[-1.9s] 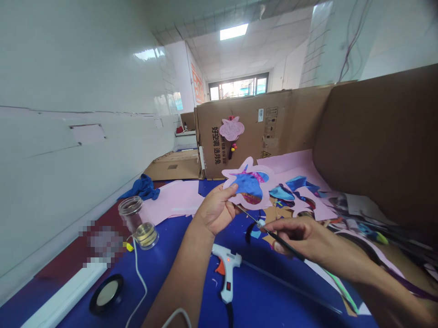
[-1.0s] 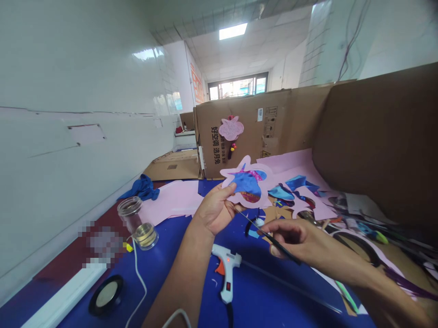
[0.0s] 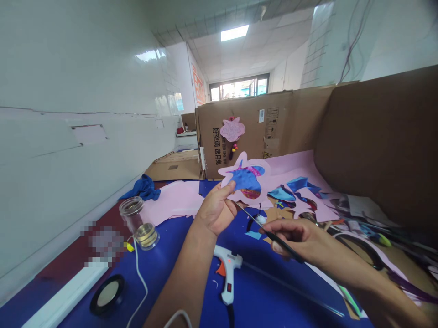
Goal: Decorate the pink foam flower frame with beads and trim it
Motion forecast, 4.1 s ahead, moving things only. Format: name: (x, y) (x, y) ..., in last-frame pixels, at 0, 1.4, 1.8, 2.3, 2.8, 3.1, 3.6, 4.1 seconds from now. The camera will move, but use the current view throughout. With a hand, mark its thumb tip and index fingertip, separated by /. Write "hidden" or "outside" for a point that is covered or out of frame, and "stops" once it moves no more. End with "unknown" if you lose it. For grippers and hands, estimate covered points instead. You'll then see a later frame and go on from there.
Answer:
pink foam flower frame with blue film: (246, 181) (245, 181) (243, 180) (236, 182) (247, 199) (257, 212) (260, 205) (257, 211)
black-handled scissors: (268, 234) (269, 234) (271, 239) (280, 216) (349, 266) stops
left hand: (239, 181)/(244, 177) (239, 181)/(244, 178) (235, 181)/(241, 177) (229, 180)/(231, 176) (243, 197)/(239, 193) (253, 208)/(249, 205) (249, 214)/(245, 219) (240, 207)/(240, 213)
right hand: (266, 242)/(258, 235) (266, 243)/(258, 236) (270, 252)/(260, 243) (280, 222)/(278, 220) (276, 210)/(269, 207) (270, 210)/(271, 218) (274, 207)/(277, 215) (270, 212)/(275, 220)

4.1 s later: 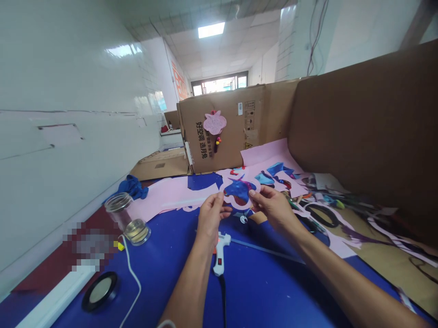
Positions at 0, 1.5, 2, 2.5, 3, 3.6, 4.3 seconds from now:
pink foam flower frame with blue film: (239, 192) (233, 208) (234, 212) (237, 216) (236, 213) (237, 217) (241, 218)
left hand: (223, 190)/(225, 196) (229, 197)/(225, 201) (233, 199)/(230, 202) (239, 201)/(234, 204) (233, 198)/(228, 199) (235, 199)/(232, 205) (232, 196)/(230, 206)
right hand: (249, 191)/(255, 198) (245, 193)/(245, 200) (240, 198)/(240, 204) (238, 202)/(240, 208) (240, 199)/(242, 203) (238, 199)/(240, 205) (241, 195)/(244, 206)

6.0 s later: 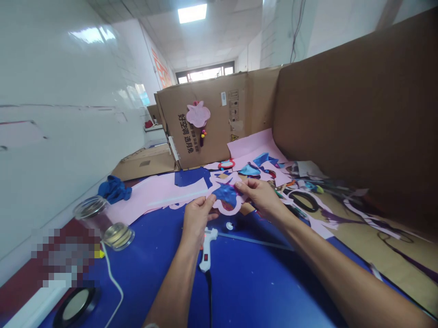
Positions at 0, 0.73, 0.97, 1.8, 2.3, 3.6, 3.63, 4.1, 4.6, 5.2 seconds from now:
pink foam flower frame with blue film: (226, 195) (220, 189) (221, 187) (219, 185) (220, 186) (220, 194) (220, 195) (220, 200) (223, 204) (229, 212)
left hand: (218, 194)/(218, 203) (214, 192)/(212, 199) (219, 194)/(217, 199) (223, 198)/(219, 204) (221, 196)/(218, 202) (211, 192)/(210, 198) (211, 192)/(210, 198) (213, 192)/(210, 199) (217, 194)/(215, 199) (227, 199)/(226, 198)
right hand: (234, 183)/(236, 191) (228, 189)/(236, 198) (228, 189)/(237, 198) (220, 203)/(227, 208) (223, 197)/(232, 203) (224, 197)/(227, 202) (225, 197)/(227, 202) (226, 192)/(235, 200) (227, 191)/(233, 197) (224, 196)/(228, 200)

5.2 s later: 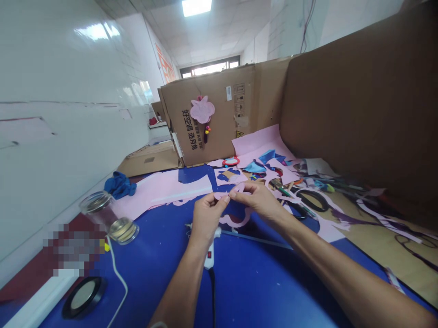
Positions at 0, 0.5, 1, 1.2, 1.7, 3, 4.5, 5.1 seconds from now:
pink foam flower frame with blue film: (233, 210) (232, 212) (233, 212) (232, 211) (233, 209) (235, 179) (229, 189) (230, 191)
left hand: (231, 196)/(230, 196) (227, 195)/(226, 199) (226, 193)/(224, 198) (222, 190)/(223, 202) (221, 189)/(222, 199) (228, 199)/(229, 203) (219, 190)/(216, 197) (220, 191)/(216, 201)
right hand: (228, 193)/(232, 198) (228, 193)/(232, 200) (230, 189)/(234, 197) (231, 187)/(234, 196) (233, 184)/(236, 195) (248, 171)/(249, 176) (240, 178)/(240, 183) (240, 179)/(240, 183)

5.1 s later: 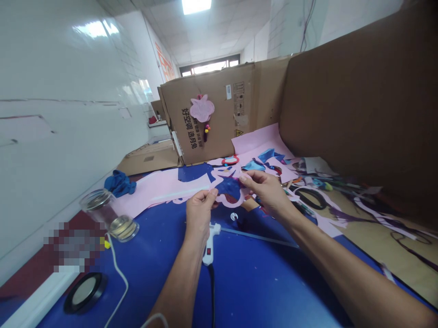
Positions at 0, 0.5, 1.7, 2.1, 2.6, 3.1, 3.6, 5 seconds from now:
pink foam flower frame with blue film: (229, 189) (228, 197) (221, 202) (222, 203) (223, 201) (224, 192) (225, 190) (209, 184)
left hand: (219, 189)/(215, 199) (220, 189)/(219, 193) (215, 189)/(211, 190) (214, 188)/(210, 189) (215, 188)/(212, 192) (217, 189)/(214, 194) (216, 188)/(214, 193) (201, 186)/(199, 186)
right hand: (239, 176)/(239, 181) (233, 183)/(237, 188) (229, 189)/(233, 194) (229, 188)/(233, 194) (230, 187)/(234, 192) (234, 181)/(236, 186) (236, 180)/(240, 185) (224, 182)/(221, 178)

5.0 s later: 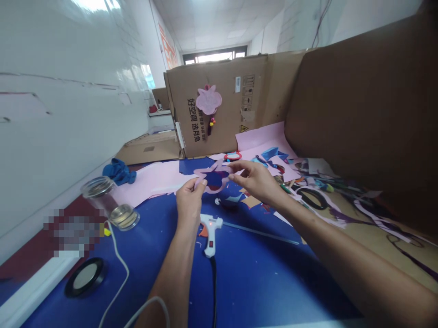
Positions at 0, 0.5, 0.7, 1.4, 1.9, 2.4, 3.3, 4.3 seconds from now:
pink foam flower frame with blue film: (215, 178) (188, 168) (190, 160) (198, 158) (214, 163) (233, 175) (227, 211) (231, 219)
white hot glue gun: (211, 231) (209, 230) (197, 232) (175, 235) stops
left hand: (207, 179)/(204, 179) (184, 170)/(182, 172) (184, 163)/(181, 165) (194, 162)/(190, 162) (209, 169)/(206, 169) (224, 175)/(222, 175) (193, 180)/(189, 176) (212, 181)/(209, 179)
right hand: (230, 177)/(227, 173) (211, 253)/(202, 250) (192, 258)/(187, 252) (255, 186)/(249, 186) (247, 195)/(243, 195) (247, 172)/(244, 158) (242, 200)/(232, 201) (264, 207)/(249, 207)

